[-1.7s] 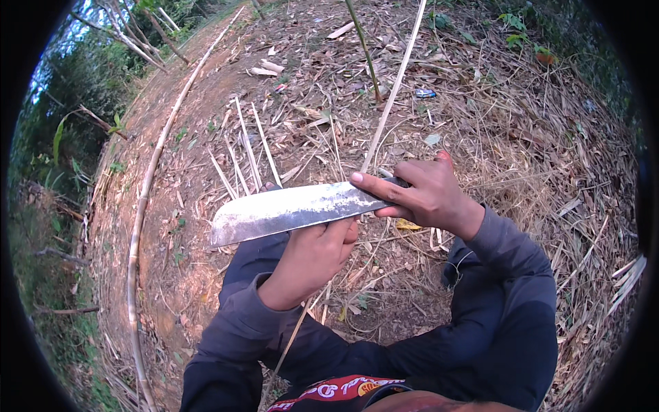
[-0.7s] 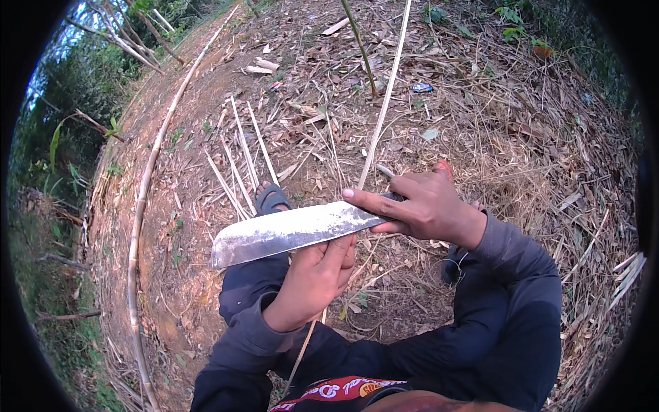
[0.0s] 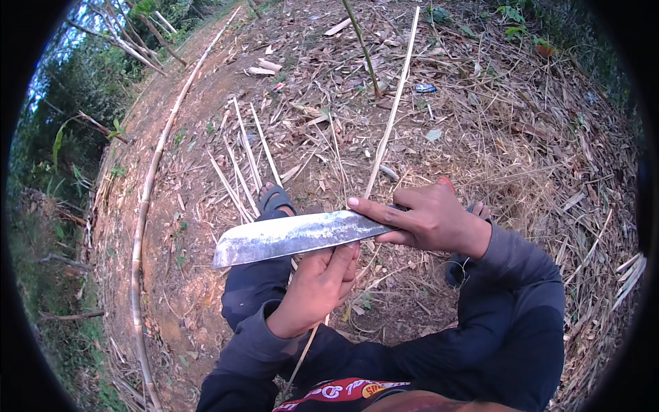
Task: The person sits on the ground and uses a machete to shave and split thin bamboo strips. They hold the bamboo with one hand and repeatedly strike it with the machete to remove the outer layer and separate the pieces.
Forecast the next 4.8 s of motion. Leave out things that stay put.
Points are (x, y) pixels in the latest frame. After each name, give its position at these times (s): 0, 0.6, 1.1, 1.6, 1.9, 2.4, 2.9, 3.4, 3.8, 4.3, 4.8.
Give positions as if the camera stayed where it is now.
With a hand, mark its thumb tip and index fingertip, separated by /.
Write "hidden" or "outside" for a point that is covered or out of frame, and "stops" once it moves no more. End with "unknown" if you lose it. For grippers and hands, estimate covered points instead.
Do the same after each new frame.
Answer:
steel machete: (329, 229) (329, 228) (339, 217) (333, 218) (342, 199) (335, 232) (362, 186) (428, 92) (354, 224) (362, 198) (384, 180)
thin bamboo strip: (366, 197) (362, 200) (352, 212) (352, 216) (359, 224) (360, 226) (356, 218) (377, 221) (368, 208) (372, 221) (377, 227)
left hand: (351, 242)/(357, 260) (349, 243)/(357, 261) (345, 243)/(353, 261) (345, 244)/(354, 261) (352, 254)/(358, 271) (354, 254)/(359, 270) (350, 252)/(354, 269) (361, 261)/(364, 278) (357, 255)/(363, 271) (357, 266)/(360, 283) (361, 271)/(362, 285)
right hand: (377, 245)/(350, 207) (381, 241)/(356, 199) (386, 219)/(361, 180) (385, 234)/(362, 193) (390, 215)/(368, 174) (379, 252)/(352, 213) (399, 205)/(381, 169) (443, 131)/(443, 103) (396, 239)/(378, 185) (396, 210)/(383, 173) (418, 186)/(410, 155)

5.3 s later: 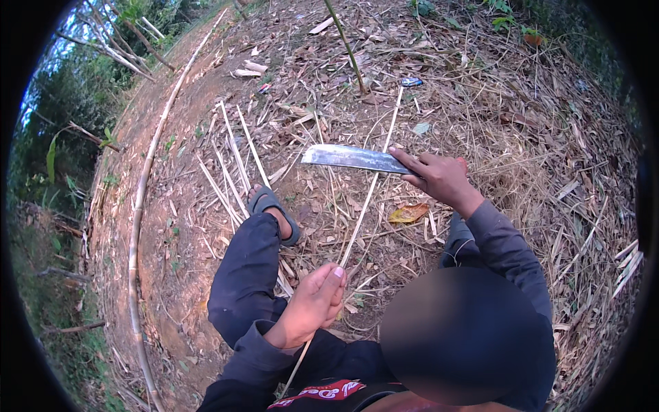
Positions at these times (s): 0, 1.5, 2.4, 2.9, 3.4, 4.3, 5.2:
steel machete: (380, 162) (414, 104) (420, 97) (329, 242) (337, 238) (345, 197) (419, 105)
thin bamboo strip: (359, 222) (377, 228) (354, 211) (347, 212) (359, 215) (355, 222) (372, 222)
left hand: (342, 269)/(344, 285) (349, 276)/(348, 294) (341, 262)/(346, 277) (337, 259)/(343, 272) (348, 265)/(352, 279) (345, 268)/(350, 283) (351, 279)/(354, 294)
right hand: (408, 170)/(399, 144) (420, 133)/(417, 110) (424, 136)/(417, 113) (366, 250)/(336, 220) (376, 235)/(351, 208) (391, 198)/(372, 171) (435, 143)/(436, 116)

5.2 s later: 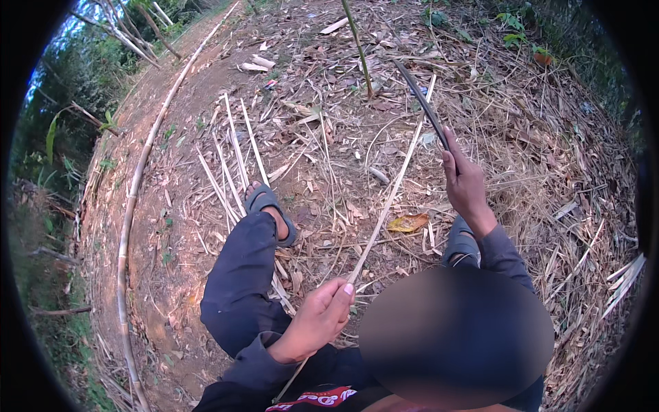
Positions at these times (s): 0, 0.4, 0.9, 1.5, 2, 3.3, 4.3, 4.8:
steel machete: (430, 115) (385, 174) (410, 149) (340, 217) (340, 229) (454, 130) (392, 170) (394, 159)
thin bamboo strip: (376, 231) (366, 232) (371, 235) (354, 236) (350, 247) (364, 209) (382, 230) (381, 236)
left hand: (351, 287)/(353, 302) (346, 283)/(349, 297) (344, 290)/(346, 303) (338, 284)/(341, 299) (341, 279)/(343, 294) (339, 277)/(351, 275) (359, 284)/(368, 291) (357, 284)/(364, 293)
right hand: (443, 155)/(446, 128) (405, 207)/(400, 170) (423, 184)/(425, 149) (373, 239)/(359, 194) (378, 237)/(365, 196) (458, 161)/(443, 158) (409, 204)/(405, 167) (413, 185)/(412, 152)

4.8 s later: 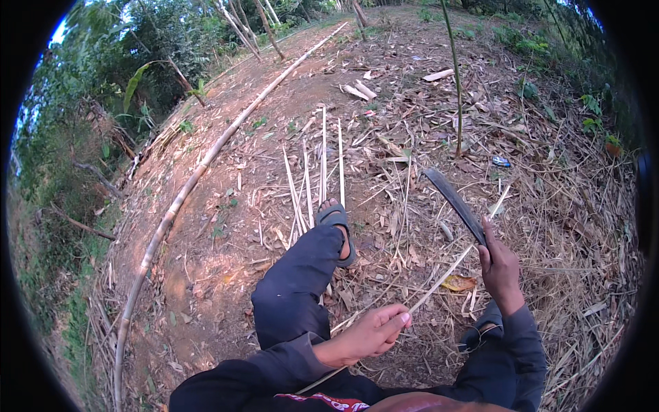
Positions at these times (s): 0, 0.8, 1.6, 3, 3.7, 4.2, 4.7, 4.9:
steel machete: (468, 218) (413, 278) (478, 220) (450, 237) (399, 292) (477, 213) (398, 291) (403, 283)
thin bamboo strip: (440, 281) (431, 277) (434, 285) (434, 276) (433, 273) (436, 285) (432, 274) (426, 274)
left hand: (404, 316)/(406, 326) (401, 313)/(402, 327) (402, 320)/(402, 332) (401, 318)/(401, 331) (398, 315)/(399, 329) (400, 323)/(398, 339) (398, 317)/(402, 328) (397, 313)/(399, 325)
right hand: (477, 246)/(485, 216) (445, 291)/(439, 262) (480, 253)/(485, 228) (466, 259)/(473, 226) (427, 310)/(420, 274) (472, 247)/(480, 216) (427, 311)/(418, 278) (435, 295)/(425, 266)

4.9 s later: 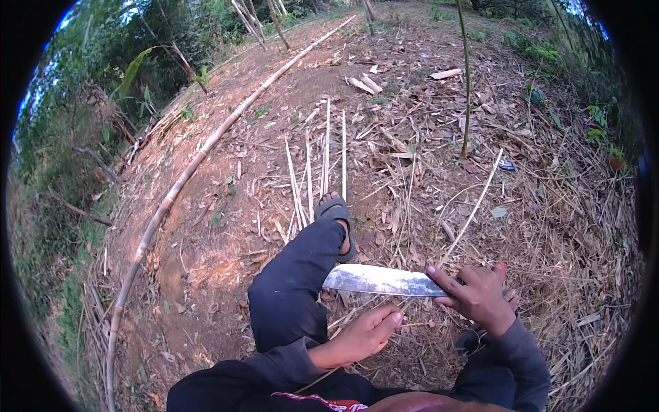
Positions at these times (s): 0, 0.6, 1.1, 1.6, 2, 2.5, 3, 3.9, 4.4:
steel machete: (409, 283) (442, 254) (451, 241) (491, 223) (489, 221) (508, 215) (461, 231) (449, 234) (408, 285)
thin bamboo strip: (432, 276) (435, 281) (436, 287) (441, 282) (440, 290) (448, 292) (432, 288) (432, 288) (435, 280)
left hand: (401, 315)/(402, 327) (400, 321)/(401, 333) (403, 325)/(402, 334) (407, 325)/(405, 336) (405, 327)/(402, 339) (408, 331)/(405, 342) (401, 326)/(400, 338) (398, 328)/(399, 338) (400, 323)/(403, 332)
right hand: (439, 297)/(432, 267) (464, 283)/(464, 252) (466, 274)/(468, 246) (495, 259)/(500, 234) (487, 256)/(493, 228) (506, 248)/(514, 222) (479, 262)/(481, 234) (466, 263)/(468, 236) (435, 304)/(426, 278)

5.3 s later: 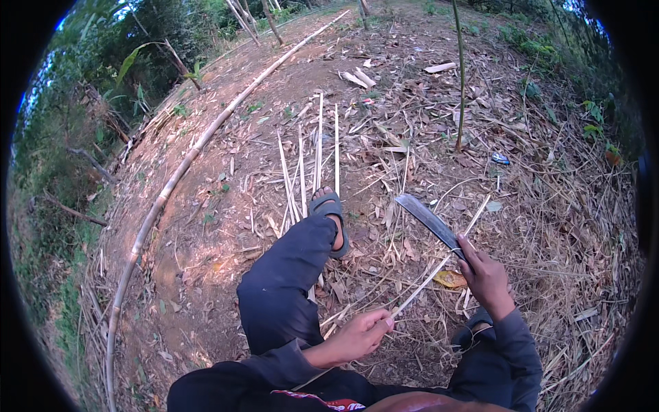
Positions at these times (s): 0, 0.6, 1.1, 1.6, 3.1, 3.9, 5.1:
steel machete: (446, 235) (434, 243) (433, 246) (430, 245) (439, 249) (475, 225) (446, 261)
thin bamboo strip: (426, 281) (425, 278) (424, 277) (418, 281) (412, 290) (417, 299) (251, 203)
left hand: (394, 320)/(394, 330) (392, 320)/(392, 331) (392, 319)/(392, 331) (389, 319)/(388, 331) (384, 325)/(383, 335) (379, 339)/(377, 349) (253, 168)/(272, 169)
right hand: (461, 265)/(462, 238) (456, 270)/(454, 245) (454, 278)/(454, 248) (455, 271)/(454, 246) (462, 270)/(463, 243) (476, 256)/(490, 222) (454, 278)/(458, 263)

